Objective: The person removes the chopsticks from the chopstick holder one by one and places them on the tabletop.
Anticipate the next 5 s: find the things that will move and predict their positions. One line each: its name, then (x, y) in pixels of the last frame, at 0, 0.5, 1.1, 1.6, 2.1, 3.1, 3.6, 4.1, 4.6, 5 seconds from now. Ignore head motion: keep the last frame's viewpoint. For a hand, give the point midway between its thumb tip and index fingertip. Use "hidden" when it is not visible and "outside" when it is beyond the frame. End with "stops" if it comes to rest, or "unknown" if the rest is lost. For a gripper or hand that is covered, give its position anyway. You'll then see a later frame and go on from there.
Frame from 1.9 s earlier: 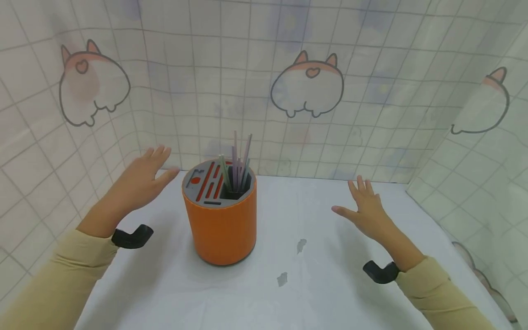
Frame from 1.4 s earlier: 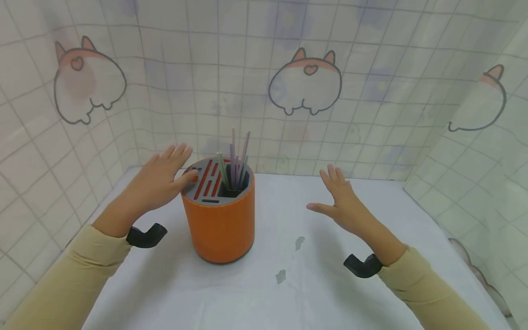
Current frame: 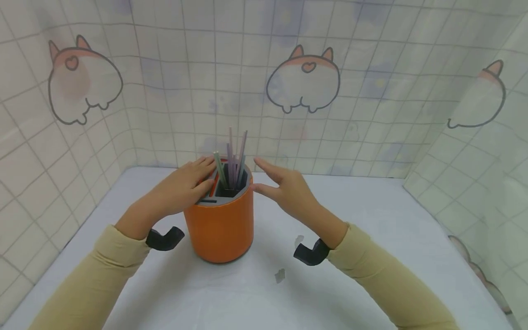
blue chopstick: hidden (241, 165) (249, 161) (281, 126) (284, 180) (270, 242) (270, 248) stops
right hand: (253, 173) (241, 167) (253, 144) (296, 106) (290, 145) (271, 203) (270, 211) (272, 214) (271, 182) (257, 167)

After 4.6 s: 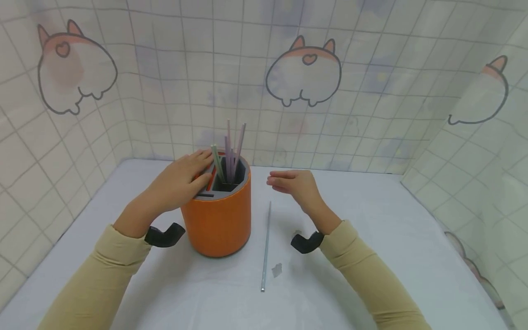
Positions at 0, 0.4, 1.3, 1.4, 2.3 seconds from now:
purple chopstick: hidden hidden (230, 165) (230, 164) (277, 129)
right hand: (269, 177) (256, 162) (231, 166) (230, 166) (284, 113)

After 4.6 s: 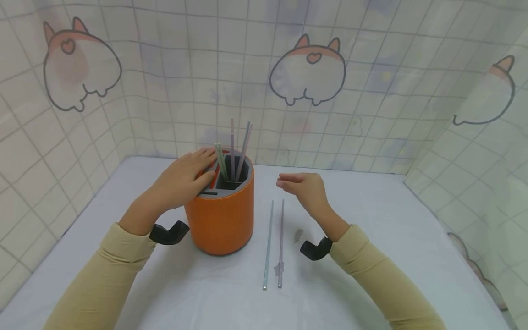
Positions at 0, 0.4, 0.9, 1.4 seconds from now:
right hand: (277, 180) (258, 157) (235, 154) (239, 144)

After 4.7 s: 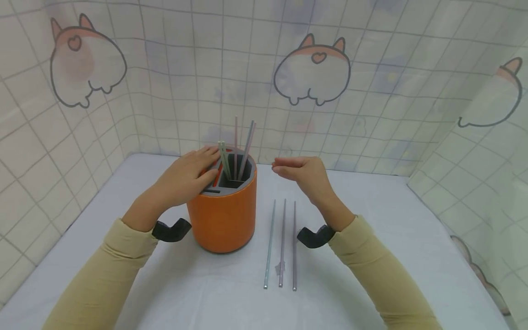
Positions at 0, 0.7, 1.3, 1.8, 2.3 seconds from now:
green chopstick: (226, 160) (226, 160) (225, 160) (235, 150) (298, 109)
right hand: (273, 166) (235, 158) (226, 160) (236, 143) (305, 96)

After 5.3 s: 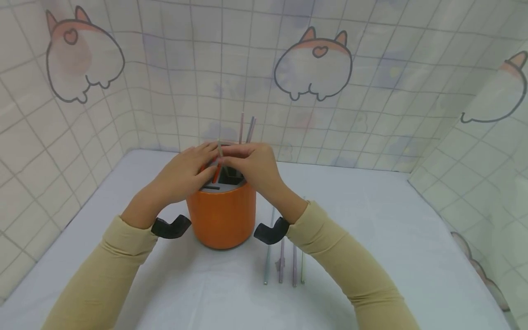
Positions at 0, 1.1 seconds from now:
green chopstick: (222, 159) (300, 120)
right hand: (220, 156) (310, 93)

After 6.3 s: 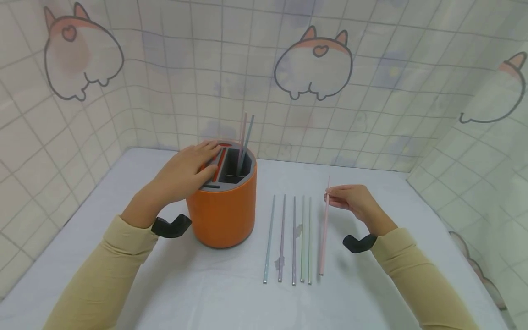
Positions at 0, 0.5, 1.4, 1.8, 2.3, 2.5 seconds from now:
pink chopstick: (325, 225) (321, 233) (318, 244) stops
right hand: (324, 189) (319, 201) (310, 181) (271, 151) (249, 134) unknown

